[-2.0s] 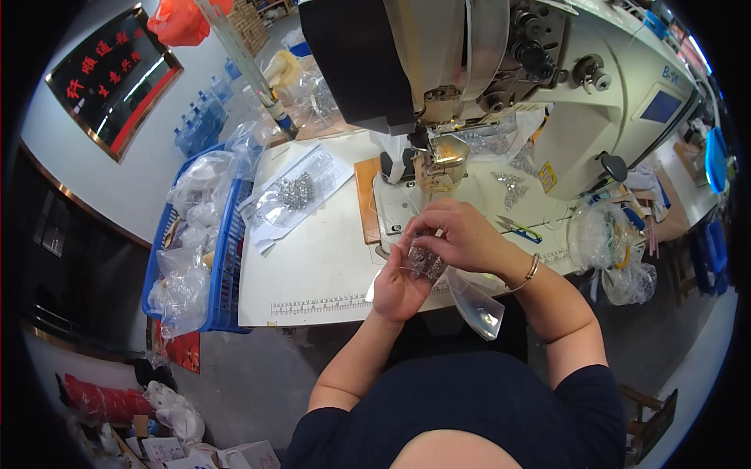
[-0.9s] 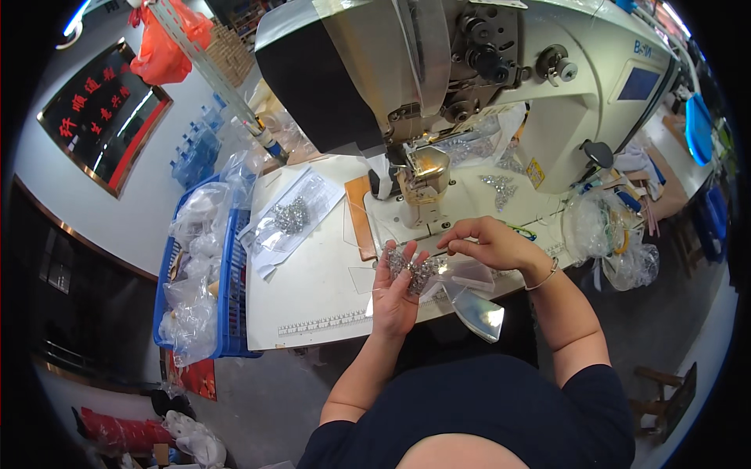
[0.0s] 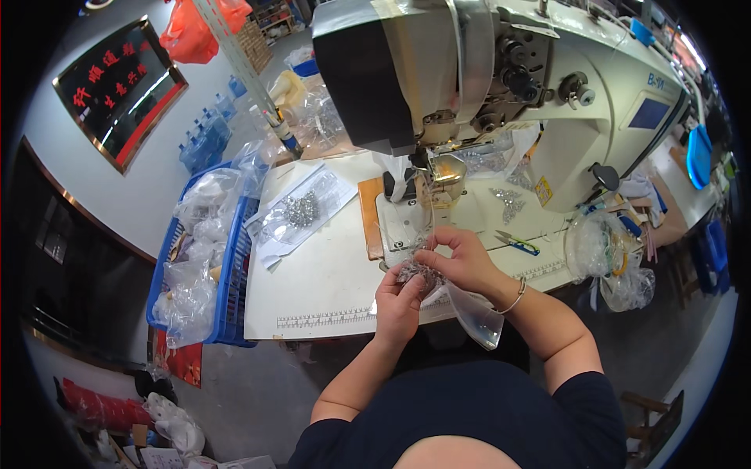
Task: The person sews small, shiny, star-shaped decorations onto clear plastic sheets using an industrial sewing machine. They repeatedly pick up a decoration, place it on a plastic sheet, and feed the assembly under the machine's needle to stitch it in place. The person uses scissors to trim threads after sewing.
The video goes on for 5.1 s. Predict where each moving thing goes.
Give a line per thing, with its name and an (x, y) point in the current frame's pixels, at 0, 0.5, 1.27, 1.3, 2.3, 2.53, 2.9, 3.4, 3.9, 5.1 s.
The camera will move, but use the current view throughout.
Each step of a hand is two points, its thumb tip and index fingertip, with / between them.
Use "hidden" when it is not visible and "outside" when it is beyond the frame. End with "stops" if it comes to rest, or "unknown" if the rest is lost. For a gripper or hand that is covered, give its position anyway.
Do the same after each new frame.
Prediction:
clear plastic bow with rhinestone decoration: (419, 273) (419, 263) (432, 253) (432, 253) (442, 261) (442, 231) (441, 230) (439, 238) (433, 269) (445, 265)
left hand: (418, 278)/(415, 260) (399, 271)/(400, 265) (436, 273)/(432, 271) (438, 272)/(434, 270) (425, 275)/(432, 224) (430, 239)/(422, 204) (431, 235)/(421, 210) (429, 245)/(425, 212) (432, 275)/(420, 252) (425, 289)/(396, 245)
right hand: (419, 258)/(429, 255) (430, 287)/(427, 262) (440, 248)/(445, 250) (442, 246)/(447, 247) (463, 244)/(469, 237) (457, 220)/(462, 218) (459, 217)/(463, 216) (453, 221)/(458, 222) (459, 261)/(458, 243) (466, 250)/(464, 242)

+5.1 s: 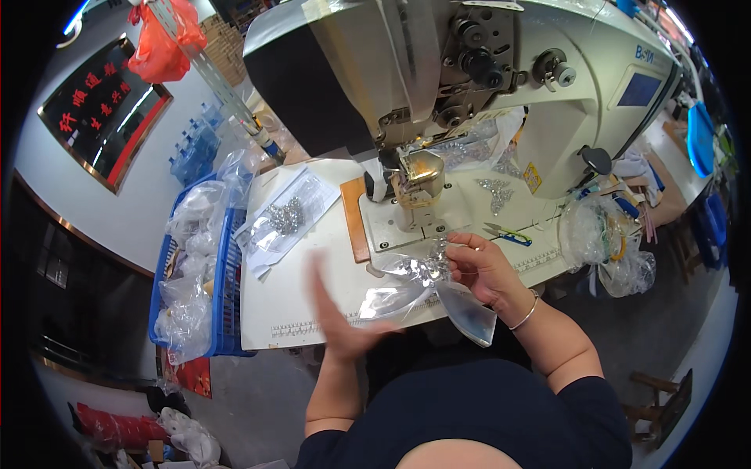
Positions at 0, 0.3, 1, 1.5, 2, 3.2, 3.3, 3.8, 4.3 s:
clear plastic bow with rhinestone decoration: (431, 265) (402, 260) (400, 284) (412, 270) (421, 270) (414, 279) stops
left hand: (409, 293)/(375, 250) (386, 278)/(385, 258) (379, 289)/(396, 269) (403, 281)/(398, 254) (400, 277)/(407, 255) (411, 290)/(407, 266) (407, 290)/(407, 266) (397, 283)/(409, 261) (408, 283)/(399, 265)
right hand: (452, 248)/(449, 239) (442, 257)/(436, 238) (407, 263)/(405, 269) (440, 260)/(432, 246) (449, 251)/(441, 242) (411, 281)/(407, 265) (412, 279)/(409, 266) (415, 274)/(416, 261) (419, 259)/(418, 246)

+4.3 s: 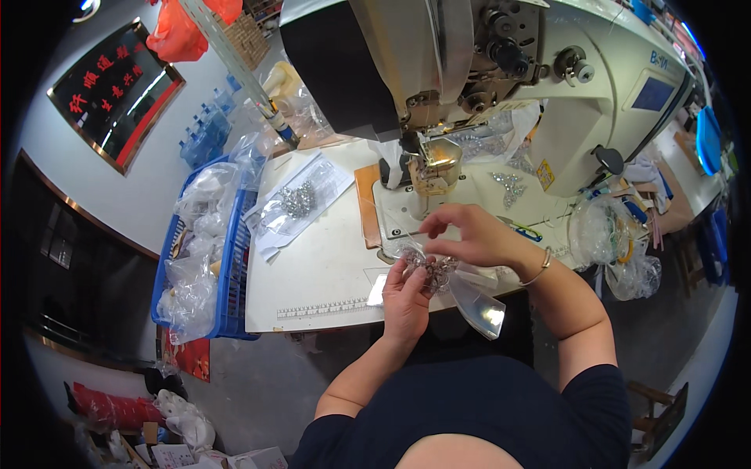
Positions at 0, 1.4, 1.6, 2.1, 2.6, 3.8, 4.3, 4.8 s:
clear plastic bow with rhinestone decoration: (428, 269) (410, 259) (408, 259) (411, 260) (409, 261) (407, 263) (430, 286) (428, 293)
left hand: (419, 271)/(411, 252) (414, 276)/(403, 251) (406, 274)/(398, 251) (408, 264)/(404, 244) (407, 265)/(401, 245) (410, 271)/(404, 250) (414, 288)/(431, 277) (413, 290)/(437, 282)
right hand: (432, 246)/(431, 233) (427, 272)/(433, 265) (422, 273)/(430, 269) (423, 265)/(429, 263) (421, 265)/(428, 265) (424, 270)/(430, 267) (447, 273)/(450, 252) (448, 281)/(454, 272)

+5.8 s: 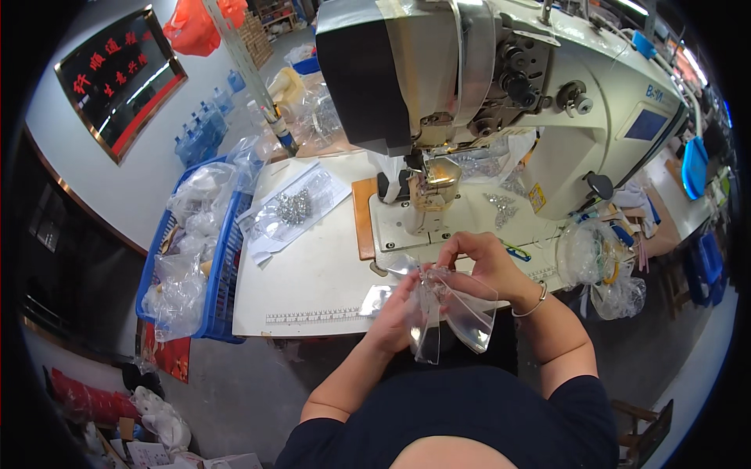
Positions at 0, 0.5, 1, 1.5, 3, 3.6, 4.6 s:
clear plastic bow with rhinestone decoration: (427, 293) (426, 202) (426, 187) (427, 186) (427, 188) (438, 243) (418, 282)
yellow and blue thread snips: (515, 251) hidden hidden hidden hidden hidden (450, 273)
left hand: (420, 297)/(429, 264) (413, 209)/(411, 196) (409, 174)/(410, 171) (404, 176)/(405, 169) (403, 172)/(408, 170) (421, 232)/(425, 220) (401, 281)/(403, 260)
right hand: (440, 279)/(446, 268) (443, 198)/(450, 191) (441, 171)/(448, 162) (435, 165)/(441, 151) (435, 166)/(440, 158) (460, 227)/(464, 216) (449, 283)/(450, 267)

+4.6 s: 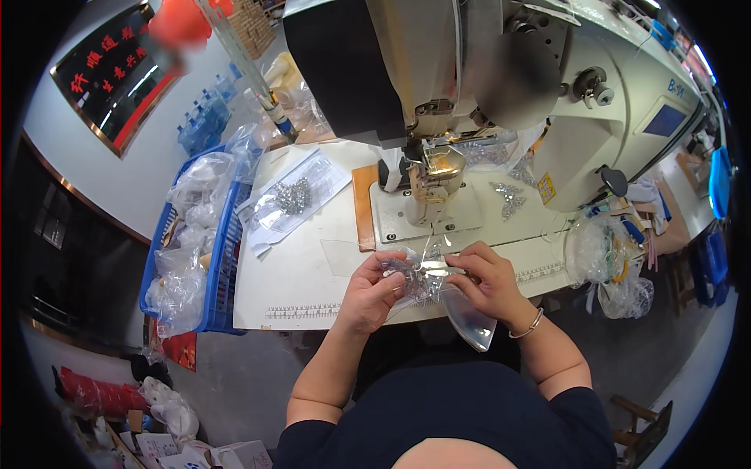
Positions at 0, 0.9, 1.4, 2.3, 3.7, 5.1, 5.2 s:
clear plastic bow with rhinestone decoration: (418, 279) (426, 283) (417, 278) (423, 289) (430, 280) (423, 299) (424, 298)
yellow and blue thread snips: (452, 271) (459, 280) (444, 272) (479, 264) (446, 289) (536, 253) (536, 252)
left hand: (400, 277)/(402, 256) (421, 312)/(430, 306) (424, 312)/(431, 305) (419, 308)/(420, 284) (416, 293)/(413, 291) (436, 294)/(450, 279) (436, 294)/(453, 285)
right hand: (450, 281)/(451, 263) (464, 295)/(464, 277) (453, 289)/(452, 273) (481, 273)/(485, 260) (449, 300)/(451, 288) (537, 253)/(540, 244) (537, 254)/(541, 245)

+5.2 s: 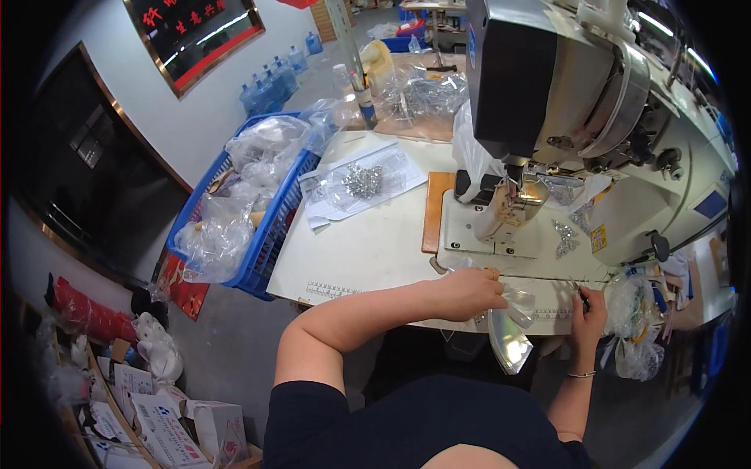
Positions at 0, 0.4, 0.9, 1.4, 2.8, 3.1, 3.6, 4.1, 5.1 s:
clear plastic bow with rhinestone decoration: (483, 310) (494, 303) (417, 220) (374, 180) (389, 181) stops
clear plastic bow: (496, 308) (496, 308) (496, 308) (496, 308) (508, 300) (508, 298) (513, 295) (523, 298) (526, 297)
left hand: (485, 310)/(502, 305) (484, 298)/(509, 284) (390, 222)/(387, 183) (367, 182)/(358, 171) (484, 309)/(496, 288) (483, 304)/(495, 286) (482, 289)/(487, 283) (483, 288)/(477, 285) (481, 311)/(490, 298)
right hand: (578, 298)/(583, 290) (574, 301)/(580, 293) (573, 304)/(579, 296) (575, 301)/(580, 293) (517, 315)/(526, 298) (522, 309)/(525, 302) (507, 322)/(526, 282) (524, 324)/(526, 293) (561, 250)/(568, 236)

